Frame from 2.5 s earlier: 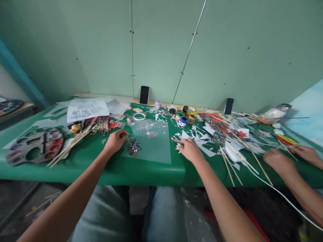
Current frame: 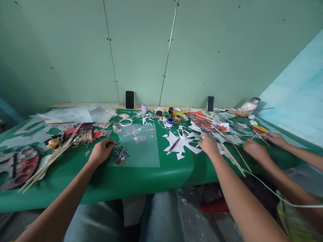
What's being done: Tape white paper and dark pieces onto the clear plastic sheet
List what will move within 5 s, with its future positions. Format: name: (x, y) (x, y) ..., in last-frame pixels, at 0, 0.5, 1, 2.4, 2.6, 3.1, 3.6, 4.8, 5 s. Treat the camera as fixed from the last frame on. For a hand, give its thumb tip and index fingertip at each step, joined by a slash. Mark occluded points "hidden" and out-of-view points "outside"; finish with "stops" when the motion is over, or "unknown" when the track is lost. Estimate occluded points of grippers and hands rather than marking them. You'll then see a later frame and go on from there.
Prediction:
dark patterned puppet body piece: (121, 155) (121, 155) (121, 155) (124, 157) (124, 156) (123, 157) (126, 159) stops
left hand: (114, 146)/(115, 145) (114, 146)/(115, 145) (115, 145)/(115, 145) (130, 160)/(129, 156) (131, 161)/(129, 156) (128, 162)/(127, 155) (123, 154)/(124, 148) (121, 131)/(123, 129) (124, 135)/(126, 135)
right hand: (200, 142)/(201, 136) (223, 139)/(226, 136) (230, 140)/(228, 142) (174, 132)/(162, 134) (183, 126)/(173, 132) (132, 156)/(138, 150) (132, 158)/(135, 154) (137, 150)/(137, 151) (138, 149)/(138, 151)

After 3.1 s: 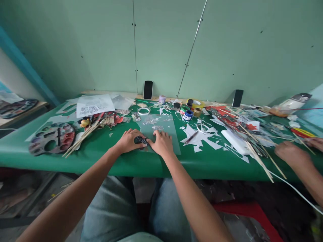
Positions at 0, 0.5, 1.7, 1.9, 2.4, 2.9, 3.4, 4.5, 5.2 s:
left hand: (145, 144)/(144, 139) (141, 137)/(141, 132) (139, 117)/(140, 116) (142, 120)/(143, 121) (143, 129)/(144, 126) (146, 132)/(146, 125) (146, 131)/(146, 126) stops
right hand: (149, 140)/(154, 136) (149, 142)/(152, 139) (153, 135)/(153, 137) (155, 134)/(154, 137) (160, 128)/(162, 131) (160, 129)/(161, 132) (163, 127)/(164, 133) (185, 125)/(184, 126) (186, 124)/(186, 124)

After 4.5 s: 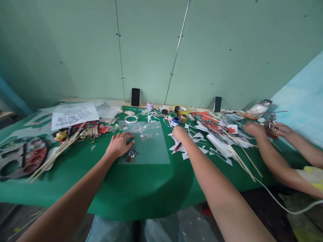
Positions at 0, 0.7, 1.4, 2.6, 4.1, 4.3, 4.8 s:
tapered puppet piece with white back: hidden hidden hidden (157, 125) (146, 126) (147, 129) (144, 130)
left hand: (133, 140)/(134, 136) (133, 139)/(134, 136) (133, 125)/(139, 125) (144, 129)/(145, 125) (148, 124)/(148, 122) (149, 127)/(148, 125) (148, 124)/(146, 125)
right hand: (173, 132)/(173, 134) (175, 132)/(175, 132) (158, 129)/(162, 125) (161, 126)/(158, 125) (150, 120)/(149, 121) (147, 123)/(150, 126) (150, 119)/(150, 122)

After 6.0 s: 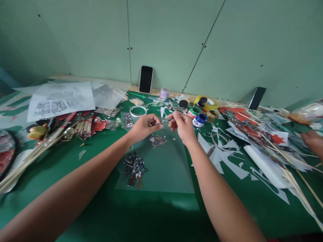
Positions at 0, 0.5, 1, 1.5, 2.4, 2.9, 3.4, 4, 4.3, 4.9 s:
white tape roll: (138, 111) (139, 112) (160, 112) (153, 114) (148, 116) (146, 117) (144, 119) (142, 122) stops
tapered puppet piece with white back: (154, 129) (157, 146) (157, 146) (157, 146) (157, 146) (157, 146) (157, 146) (161, 150) (152, 165) (152, 168)
small piece of white tape: hidden hidden hidden hidden hidden hidden (162, 118) (170, 117) (171, 164) (164, 175)
left hand: (165, 128)/(160, 128) (137, 117)/(140, 114) (161, 121)/(160, 124) (159, 121)/(159, 123) (159, 114)/(158, 119) (157, 117)/(155, 119) (160, 117)/(158, 122) (158, 156)/(164, 150) (163, 192)/(162, 172) (161, 194)/(163, 175)
right hand: (172, 111)/(169, 120) (166, 119)/(165, 121) (163, 118)/(161, 118) (164, 120)/(164, 124) (163, 120)/(156, 112) (161, 121)/(155, 118) (164, 118)/(162, 121) (173, 118)/(172, 125) (175, 161)/(170, 163) (171, 176)/(164, 176)

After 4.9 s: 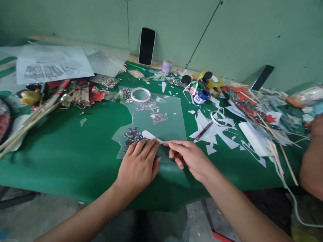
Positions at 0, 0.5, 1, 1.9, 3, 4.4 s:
white tape roll: (141, 95) (141, 95) (141, 95) (141, 95) (154, 84) (142, 83)
left hand: (158, 156)/(160, 143) (158, 156)/(163, 144) (158, 153)/(163, 144) (156, 124)/(157, 125) (154, 96)/(153, 94) (148, 93)/(149, 93)
right hand: (169, 142)/(161, 143) (168, 144)/(162, 145) (177, 147)/(170, 147) (162, 101)/(160, 105) (156, 90)/(157, 88) (164, 88)/(161, 88)

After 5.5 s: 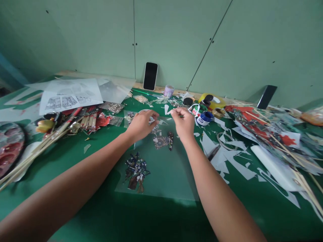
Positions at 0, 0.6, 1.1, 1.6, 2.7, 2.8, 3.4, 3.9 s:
tapered puppet piece with white back: (170, 141) (168, 142) (164, 143) hidden (160, 142) (160, 142) (166, 141) (164, 141)
small piece of white tape: (170, 112) (174, 113) (166, 118) hidden (159, 121) (161, 122) (167, 117) (168, 117)
left hand: (159, 123)/(161, 120) (167, 144)/(166, 140) (162, 139)/(162, 140) (129, 120)/(128, 118) unknown
right hand: (172, 111)/(171, 114) (177, 110)/(176, 114) (168, 115)/(167, 118) (153, 124)/(152, 127) (161, 119)/(161, 124) (163, 118)/(163, 122) (170, 113)/(169, 117) (169, 114)/(169, 118)

